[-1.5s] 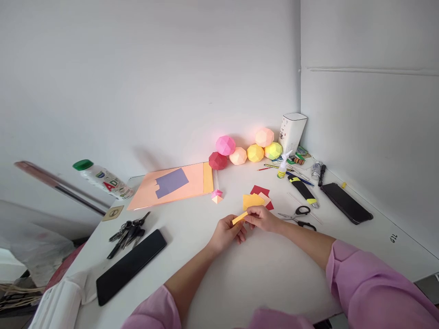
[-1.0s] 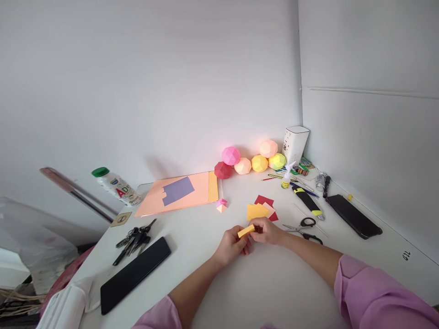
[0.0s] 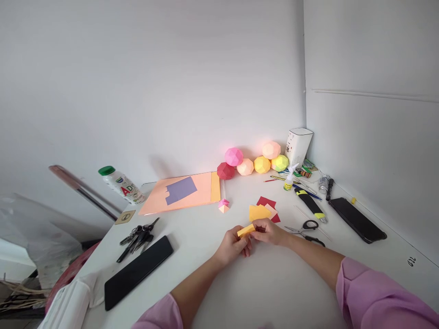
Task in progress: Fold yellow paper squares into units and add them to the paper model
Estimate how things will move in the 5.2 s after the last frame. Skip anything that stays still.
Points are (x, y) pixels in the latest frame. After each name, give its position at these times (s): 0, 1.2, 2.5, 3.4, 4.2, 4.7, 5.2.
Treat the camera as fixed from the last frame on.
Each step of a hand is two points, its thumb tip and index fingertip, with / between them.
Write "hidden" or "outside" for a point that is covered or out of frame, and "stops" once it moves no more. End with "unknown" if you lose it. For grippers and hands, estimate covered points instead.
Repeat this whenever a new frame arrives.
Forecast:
left hand: (251, 234)/(248, 238) (246, 231)/(246, 224) (245, 226)/(251, 228) (245, 226)/(248, 240) (246, 230)/(241, 225) (249, 233)/(248, 224) (249, 233)/(251, 228)

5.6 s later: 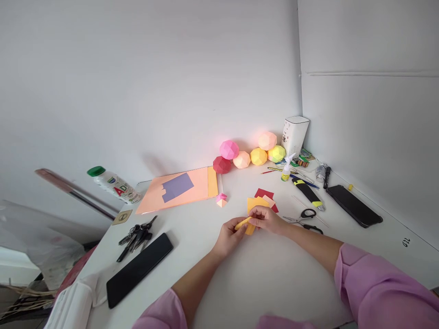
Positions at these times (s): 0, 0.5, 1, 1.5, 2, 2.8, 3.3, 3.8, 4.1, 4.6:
left hand: (247, 224)/(251, 220) (247, 224)/(251, 223) (247, 221)/(246, 224) (248, 224)/(244, 219) (248, 223)/(245, 224) (245, 221)/(244, 225) (242, 220)/(239, 223) (235, 217)/(234, 222) (246, 223)/(244, 223) (244, 225)/(243, 228)
right hand: (250, 221)/(250, 219) (249, 221)/(251, 222) (252, 215)/(253, 222) (249, 220)/(249, 222) (249, 222)/(246, 224) (249, 223)/(248, 226) (249, 222)/(247, 225) (249, 222)/(249, 224) (249, 223)/(249, 226) (250, 223)/(252, 228)

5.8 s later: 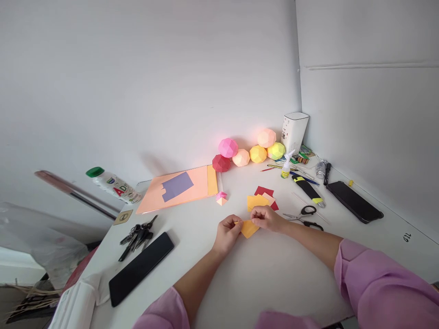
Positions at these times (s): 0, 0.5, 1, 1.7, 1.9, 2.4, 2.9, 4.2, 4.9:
small folded yellow paper square: (249, 228) (247, 225) (250, 227) (248, 222) stops
left hand: (243, 222)/(242, 227) (240, 220)/(239, 224) (244, 219)/(242, 224) (240, 214)/(238, 214) (241, 214)/(238, 213) (244, 217)/(241, 215) (245, 220)/(239, 217) (246, 221)/(246, 216) (246, 221)/(248, 226)

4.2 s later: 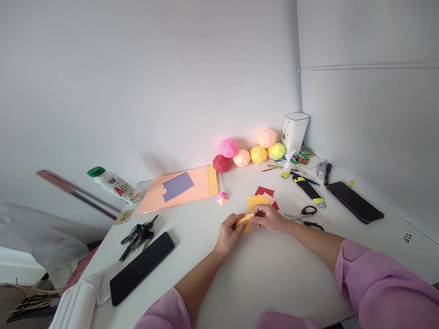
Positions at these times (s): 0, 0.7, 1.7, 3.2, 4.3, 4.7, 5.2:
left hand: (246, 221)/(246, 216) (247, 221)/(248, 226) (247, 221)/(248, 228) (248, 220)/(248, 225) (246, 221)/(246, 227) (246, 221)/(246, 227) (246, 221)/(246, 223)

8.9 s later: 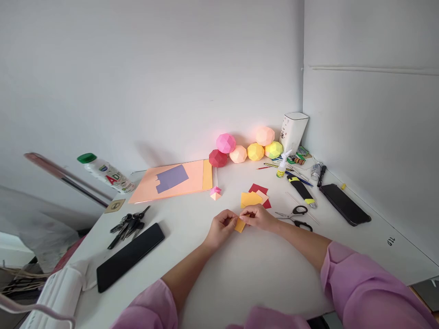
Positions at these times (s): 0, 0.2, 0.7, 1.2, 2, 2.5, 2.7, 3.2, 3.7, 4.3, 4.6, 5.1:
left hand: (237, 219)/(237, 222) (237, 220)/(236, 223) (232, 214)/(231, 218) (229, 211)/(228, 216) (236, 219)/(235, 208) (237, 219)/(235, 208) (238, 219)/(237, 213) (237, 219)/(234, 209) (236, 218)/(232, 217) (238, 222)/(238, 208) stops
right hand: (241, 219)/(241, 222) (244, 219)/(245, 222) (244, 211)/(245, 211) (245, 210)/(247, 212) (241, 214)/(238, 210) (241, 216)/(240, 215) (241, 216)/(241, 215) (241, 219)/(250, 220) (242, 215)/(250, 216) (241, 217)/(248, 219) stops

